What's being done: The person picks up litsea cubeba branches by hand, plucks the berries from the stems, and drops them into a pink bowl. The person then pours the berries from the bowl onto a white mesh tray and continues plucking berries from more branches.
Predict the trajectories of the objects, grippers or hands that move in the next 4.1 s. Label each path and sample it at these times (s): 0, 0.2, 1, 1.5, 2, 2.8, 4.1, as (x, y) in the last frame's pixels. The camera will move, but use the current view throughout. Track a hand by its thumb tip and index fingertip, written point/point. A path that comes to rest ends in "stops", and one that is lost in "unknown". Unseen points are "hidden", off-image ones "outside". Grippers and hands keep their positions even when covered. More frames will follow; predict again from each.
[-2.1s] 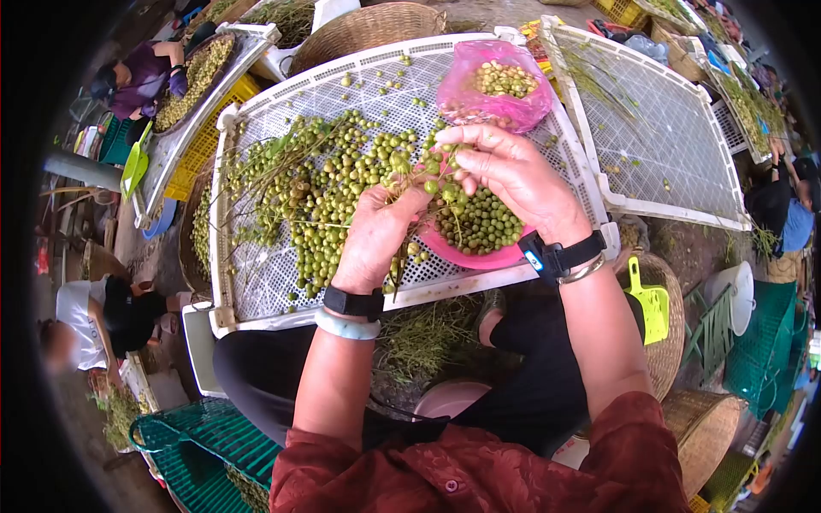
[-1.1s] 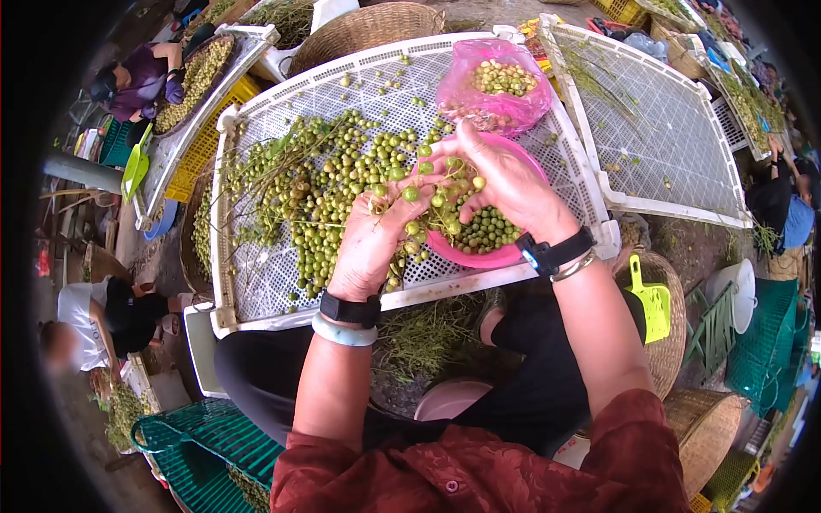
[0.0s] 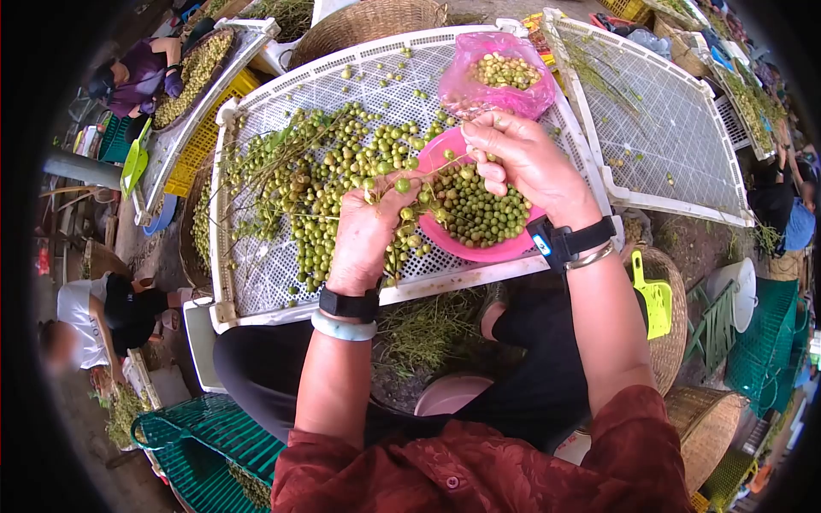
litsea cubeba branch with green berries: (405, 199) (401, 199) (394, 200) (393, 202) (395, 198) (423, 198) (408, 193)
left hand: (414, 186)/(423, 175) (408, 183)/(419, 175) (402, 185)/(411, 181) (400, 190)/(410, 182) (411, 188)/(421, 178) (439, 195)/(439, 197) (419, 176)/(426, 182)
right hand: (471, 125)/(472, 139) (476, 129)/(475, 142) (473, 133)/(464, 134) (485, 124)/(473, 118) (453, 145)/(452, 153) (437, 174)/(439, 179) (440, 166)/(441, 162)

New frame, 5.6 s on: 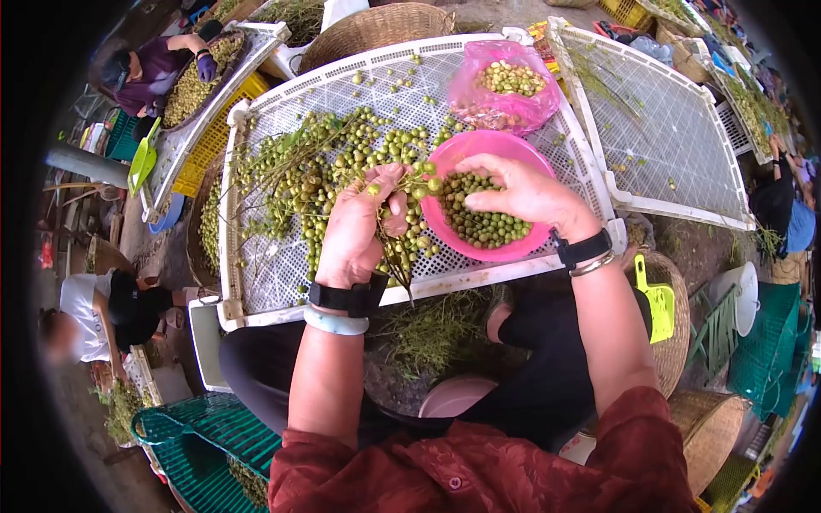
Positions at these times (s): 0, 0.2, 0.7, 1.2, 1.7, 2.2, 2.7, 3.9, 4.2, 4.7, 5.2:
litsea cubeba branch with green berries: (395, 203) (400, 196) (410, 198) (417, 195) (411, 201) (415, 196) (430, 172) (423, 191) (421, 190) (429, 184) (425, 183)
left hand: (394, 169)/(406, 172) (400, 163)/(412, 169) (412, 169)/(415, 178) (422, 168)/(425, 175) (412, 170)/(416, 175) (424, 169)/(429, 172) (453, 182)/(426, 150) (432, 175)/(437, 168) (433, 170)/(437, 162) (435, 161)/(436, 155) (426, 157)/(426, 152)
right hand: (470, 194)/(458, 167) (432, 189)/(428, 162) (444, 169)/(441, 171) (457, 171)/(460, 174) (471, 153)/(472, 161) (488, 122)/(466, 137) (461, 157)/(450, 141) (453, 170)/(452, 165) (444, 170)/(452, 162) (457, 162)/(459, 151) (476, 154)/(476, 147)

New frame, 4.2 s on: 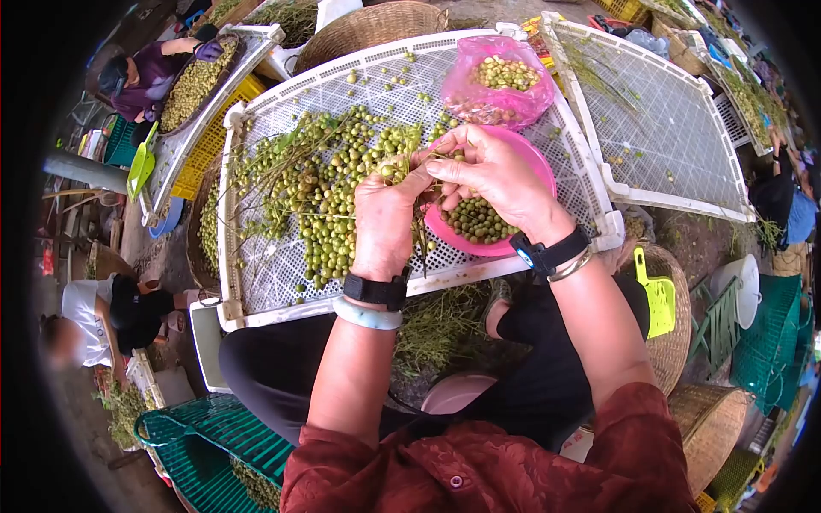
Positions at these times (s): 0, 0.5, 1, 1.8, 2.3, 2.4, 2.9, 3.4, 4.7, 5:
litsea cubeba branch with green berries: (413, 186) (422, 180) (418, 179) (421, 191) (427, 176) (427, 174) (417, 180) (418, 189) (430, 177) (424, 187)
left hand: (425, 165)/(429, 157) (426, 157)/(428, 150) (418, 153)/(418, 148) (424, 163)/(436, 162) (445, 167)/(447, 158) (453, 164)/(452, 156) (444, 163)/(450, 165) (430, 161)/(442, 172) (453, 164)/(455, 162) (439, 162)/(442, 163)
right hand: (435, 164)/(443, 157) (449, 157)/(451, 146) (468, 148)/(468, 142) (453, 146)/(452, 140) (454, 149)/(457, 154) (454, 146)/(452, 150) (464, 151)/(469, 138) (466, 152)/(456, 158) (448, 131)/(453, 138) (462, 126)/(455, 136)

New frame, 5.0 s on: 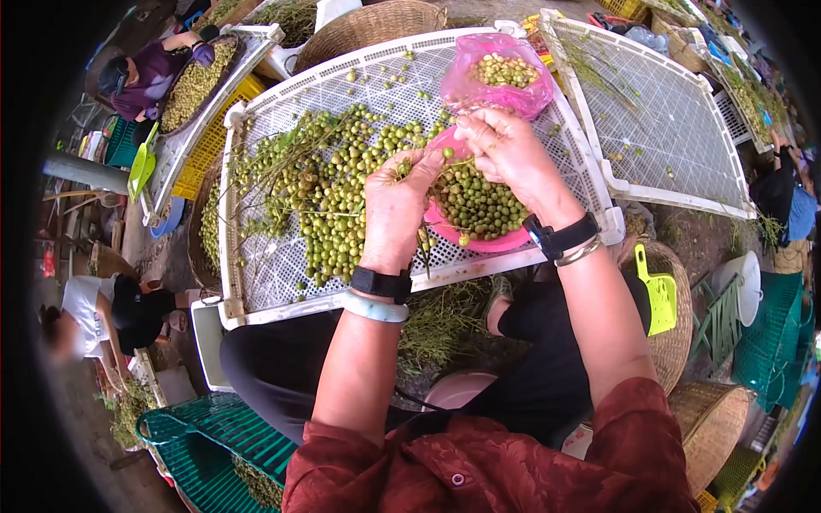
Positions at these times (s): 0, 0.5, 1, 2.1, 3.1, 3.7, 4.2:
litsea cubeba branch with green berries: (423, 183) (421, 191) (423, 194) (411, 199) (426, 199) (413, 199) (403, 192)
left hand: (437, 158)/(441, 160) (430, 157)/(437, 155) (422, 154)/(427, 152) (412, 156)/(418, 156) (436, 160)/(448, 165) (409, 151)/(421, 152) (425, 168)/(432, 171)
right hand: (460, 122)/(454, 132) (442, 152)/(443, 157) (449, 150)/(439, 163) (436, 155)/(431, 162) (444, 145)/(435, 145) (431, 172)/(436, 164) (447, 153)/(440, 156)

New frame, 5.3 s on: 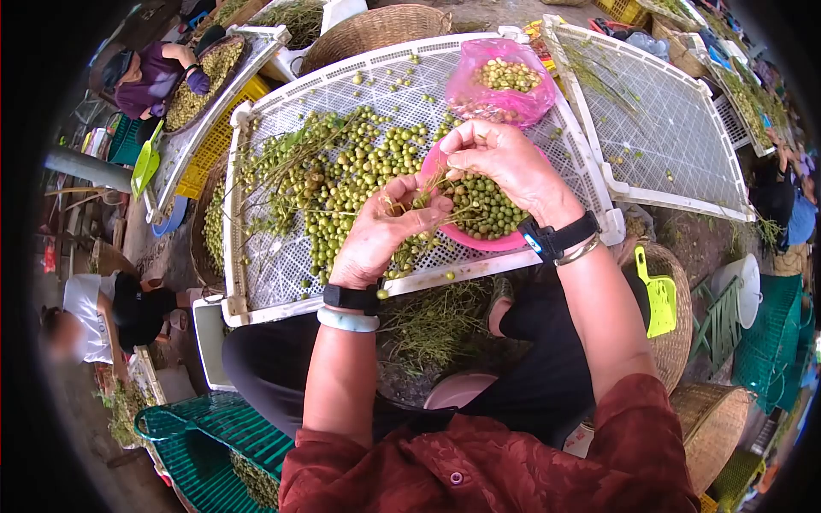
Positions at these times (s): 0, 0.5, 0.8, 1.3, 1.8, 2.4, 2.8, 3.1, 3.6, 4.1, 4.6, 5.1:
litsea cubeba branch with green berries: (423, 201) (418, 193) (419, 199) (413, 204) (415, 197) (408, 198) (401, 209) (407, 208) (369, 220) (370, 227) (409, 203) (417, 197)
left hand: (436, 209)/(434, 186) (419, 187)/(430, 177) (436, 194)/(441, 180) (426, 213)/(407, 166) (426, 187)/(434, 194) (426, 196)/(431, 205) (412, 218)/(411, 223) (410, 204)/(413, 205) (325, 185)/(364, 154) (308, 182)/(371, 160) (397, 215)/(410, 190) (401, 194)/(414, 185)
right hand: (452, 155)/(448, 150) (468, 123)/(452, 122) (425, 187)/(429, 180) (428, 205)/(428, 203) (439, 179)/(428, 179) (415, 188)/(421, 181) (413, 208)/(419, 204) (414, 187)/(415, 188) (443, 151)/(433, 149) (370, 216)/(381, 201) (396, 185)/(411, 178) (402, 182)/(425, 175)

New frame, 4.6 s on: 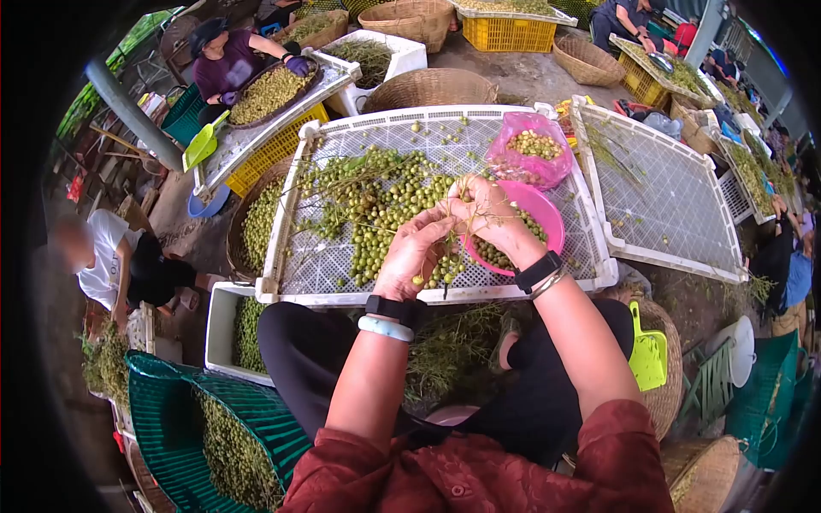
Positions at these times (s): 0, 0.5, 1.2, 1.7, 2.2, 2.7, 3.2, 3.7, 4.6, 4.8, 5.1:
litsea cubeba branch with green berries: (455, 215) (462, 211) (498, 200) (477, 213) (475, 212) (458, 209) (455, 204) (458, 206) (456, 208) (455, 205) (467, 202)
left hand: (449, 218)/(458, 206) (451, 207)/(461, 204) (495, 186)/(501, 196) (471, 181)/(481, 188) (475, 187)/(483, 194) (453, 178)/(459, 184) (435, 180)/(445, 184) (437, 180)/(448, 184) (441, 183)/(448, 191) (442, 179)/(449, 189) (455, 173)/(459, 186)
right hand: (447, 203)/(459, 200) (456, 196)/(471, 197) (495, 184)/(498, 186) (497, 193)/(500, 197) (483, 199)/(487, 202) (477, 216)/(483, 213) (471, 215)/(472, 209) (475, 209)/(475, 207) (482, 193)/(483, 205) (481, 200)/(489, 195) (476, 197)/(479, 193)

